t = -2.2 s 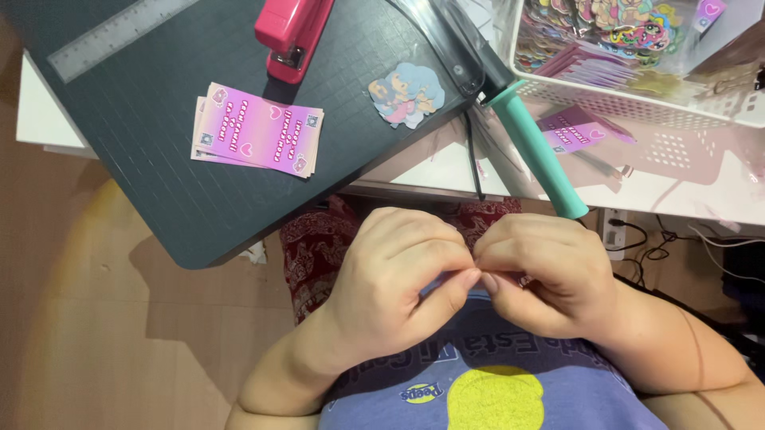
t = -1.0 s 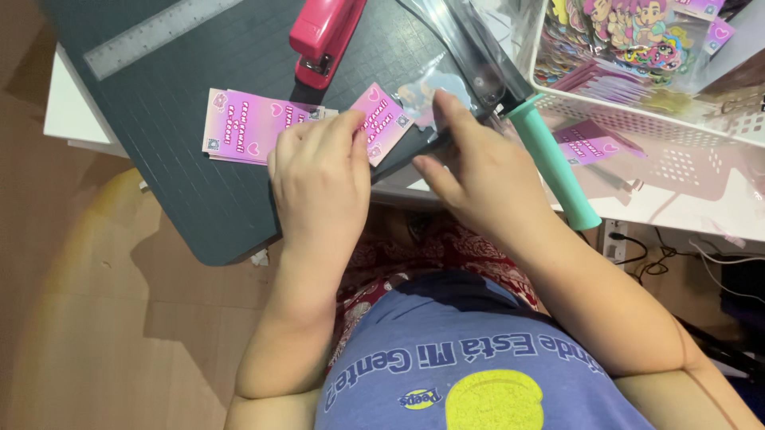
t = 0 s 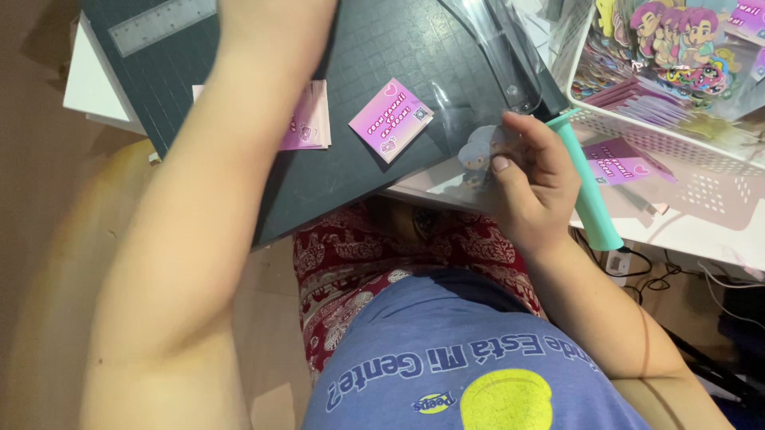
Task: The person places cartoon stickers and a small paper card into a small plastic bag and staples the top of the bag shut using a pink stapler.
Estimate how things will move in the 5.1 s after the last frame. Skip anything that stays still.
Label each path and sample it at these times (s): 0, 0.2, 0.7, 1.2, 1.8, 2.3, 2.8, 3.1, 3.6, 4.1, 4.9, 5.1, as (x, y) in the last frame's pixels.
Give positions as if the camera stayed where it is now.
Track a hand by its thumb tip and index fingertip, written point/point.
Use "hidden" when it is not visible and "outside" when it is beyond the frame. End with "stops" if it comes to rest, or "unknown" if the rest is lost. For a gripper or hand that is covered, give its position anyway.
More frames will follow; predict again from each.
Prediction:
folded pink paper card: (391, 121) (391, 121) (391, 121) (400, 108) (388, 99) (378, 94) stops
clear bag with blue-haired cartoon stickers: (480, 158) (478, 158) (479, 161) (481, 165) (422, 158) (421, 169) stops
right hand: (498, 155)/(511, 113) (498, 157)/(512, 115) (502, 163)/(515, 124) (500, 166)/(513, 120) (440, 156)/(423, 129) (438, 165)/(425, 139) (439, 161)/(431, 139) (442, 151)/(434, 142) stops

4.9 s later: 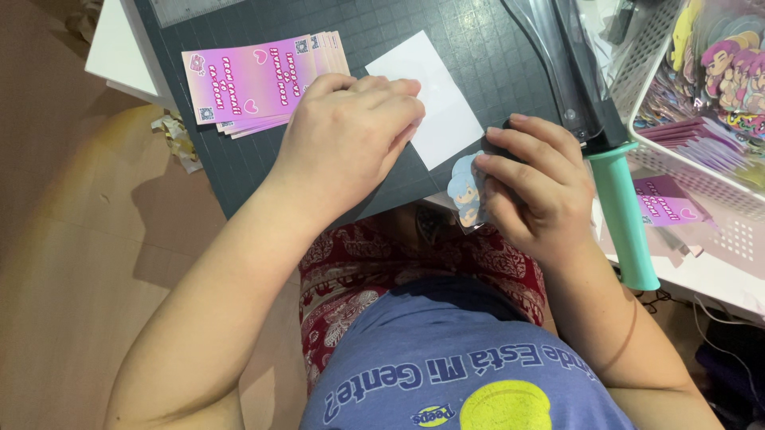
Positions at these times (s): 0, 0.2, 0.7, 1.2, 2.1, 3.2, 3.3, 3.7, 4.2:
folded pink paper card: (429, 99) (430, 100) (432, 99) (429, 99) (430, 100) (423, 98) (423, 96) (434, 99) (466, 112)
clear bag with blue-haired cartoon stickers: (467, 189) (468, 189) (469, 189) (478, 189) (478, 189) (478, 189) (478, 189) (465, 191) (448, 202)
left hand: (417, 114)/(409, 125) (418, 117)/(410, 125) (418, 134)/(413, 116) (420, 142)/(408, 129) (418, 142)/(406, 128) (379, 145)/(390, 103) (382, 141)/(385, 110) (420, 106)/(384, 68) (439, 119)/(449, 77)
right hand: (489, 173)/(480, 162) (490, 173)/(481, 163) (490, 172)/(482, 161) (466, 126)/(479, 115) (462, 52)/(494, 67) (448, 73)/(480, 75) (449, 73)/(480, 75) (458, 68)/(475, 73) (481, 124)/(479, 106)

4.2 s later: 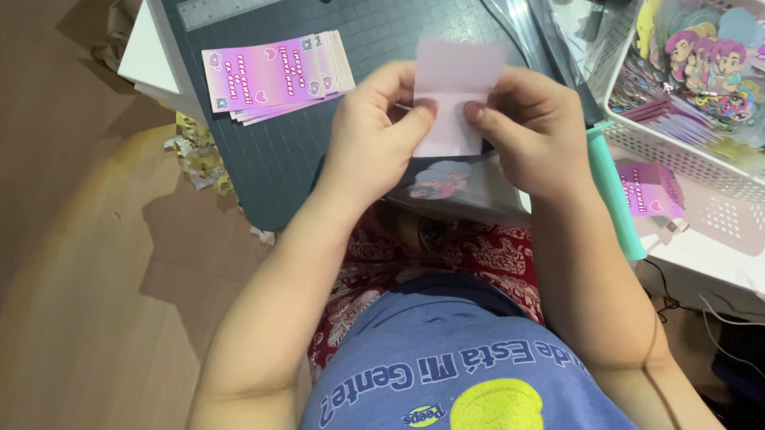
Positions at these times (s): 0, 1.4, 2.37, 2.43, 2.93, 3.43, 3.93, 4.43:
pink stapler: hidden hidden hidden hidden outside outside (495, 12) (456, 40)
folded pink paper card: (454, 98) (455, 132) (456, 114) (456, 115) (403, 62) (407, 68) (425, 91) (420, 86)
clear bag with blue-haired cartoon stickers: (442, 177) (450, 177) (441, 174) (440, 176) (414, 143) (410, 146) (418, 162) (419, 158)
left hand: (431, 104)/(437, 66) (452, 125)/(446, 106) (439, 134)/(431, 71) (440, 134)/(431, 71) (392, 94)/(354, 46) (394, 95)/(363, 49) (407, 113)/(394, 71) (406, 110)/(390, 68)
right hand: (469, 109)/(466, 93) (459, 101)/(465, 112) (471, 86)/(465, 90) (463, 86)/(463, 98) outside/(430, 0) outside outside (458, 7)/outside

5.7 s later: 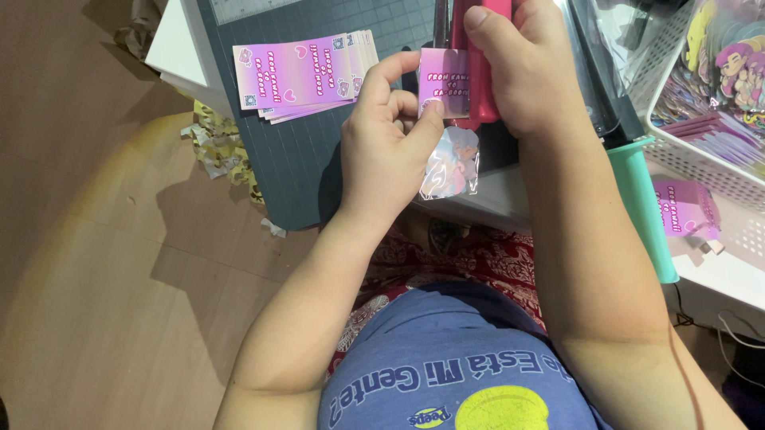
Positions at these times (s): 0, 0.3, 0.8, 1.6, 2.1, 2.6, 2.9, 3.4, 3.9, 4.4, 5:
pink stapler: (480, 57) (480, 56) (482, 55) (493, 54) (483, 56) (472, 58) (474, 55) (485, 34) (461, 38) stops
folded pink paper card: (448, 84) (449, 84) (451, 81) (464, 72) (462, 75) (493, 88) (495, 85) (453, 92) (433, 158) (447, 188) (538, 260)
clear bag with blue-haired cartoon stickers: (451, 161) (455, 162) (453, 156) (457, 153) (455, 155) (457, 159) (454, 162) (449, 164) (423, 235) (437, 247) (513, 289)
left hand: (437, 106)/(421, 62) (437, 106)/(423, 61) (440, 104)/(425, 61) (441, 105)/(441, 92) (443, 103)/(443, 90) (476, 97)/(452, 99) (473, 101)/(449, 101) (458, 133)/(441, 55) (433, 194)/(432, 152) (438, 206)/(441, 204) (496, 247)/(486, 250)
right hand: (473, 17)/(473, 16) (472, 22)/(470, 15) (476, 18)/(484, 16) outside outside/(503, 1) outside outside outside outside/(472, 3) (483, 122)/(472, 95) (524, 285)/(514, 251)

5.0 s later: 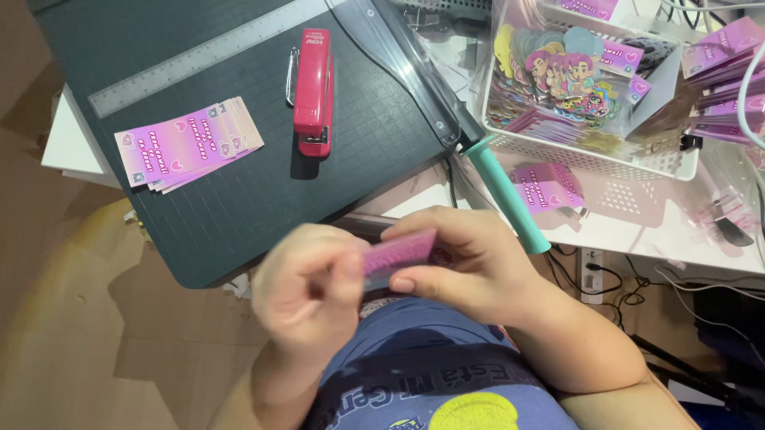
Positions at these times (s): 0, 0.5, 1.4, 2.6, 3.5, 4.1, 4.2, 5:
folded pink paper card: (397, 253) (603, 85) (556, 118) hidden hidden hidden hidden hidden
clear bag with blue-haired cartoon stickers: (382, 282) (568, 95) hidden hidden hidden hidden hidden hidden
clear bag with pink-haired cartoon stickers: (562, 76) (562, 76) (562, 76) (403, 255) (438, 275) (449, 278) (448, 278) (445, 259)
left hand: (349, 250)/(351, 256) (351, 161)/(349, 153) (373, 169)/(367, 155) (378, 207)/(388, 202) (415, 250)/(417, 246) (425, 257)/(421, 259) (428, 256)/(420, 260) (412, 246)/(411, 246)
right hand: (394, 277)/(385, 251) (622, 101)/(597, 84) (571, 121)/(570, 128) (415, 268)/(408, 224) (431, 267)/(429, 258) (438, 265)/(445, 269) (440, 265)/(447, 270) (464, 252)/(463, 238)

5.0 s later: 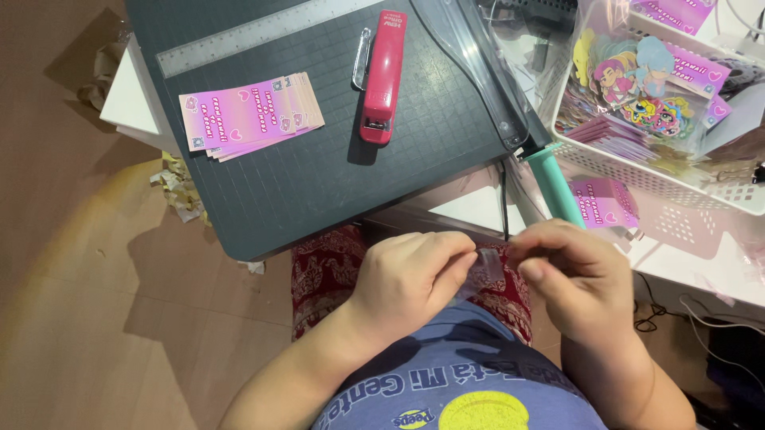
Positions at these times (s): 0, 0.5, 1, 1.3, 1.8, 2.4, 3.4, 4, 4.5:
clear bag with pink-haired cartoon stickers: (485, 268) (493, 273) (481, 247) (484, 256) (479, 255) (491, 263) (466, 247) (461, 243) (514, 315)
left hand: (469, 251)/(467, 251) (475, 260)/(486, 238) (466, 252)/(467, 245) (475, 255)/(477, 255) (475, 254)/(470, 257) (486, 261)/(479, 271) (449, 243)/(453, 239) (438, 240)/(443, 236) (502, 290)/(512, 288)
right hand: (518, 264)/(516, 249) (527, 296)/(518, 295) (520, 262)/(517, 251) (489, 264)/(488, 248) (490, 267)/(487, 257) (504, 273)/(501, 260) (613, 229)/(605, 227) (600, 254)/(598, 227) (511, 283)/(489, 249)

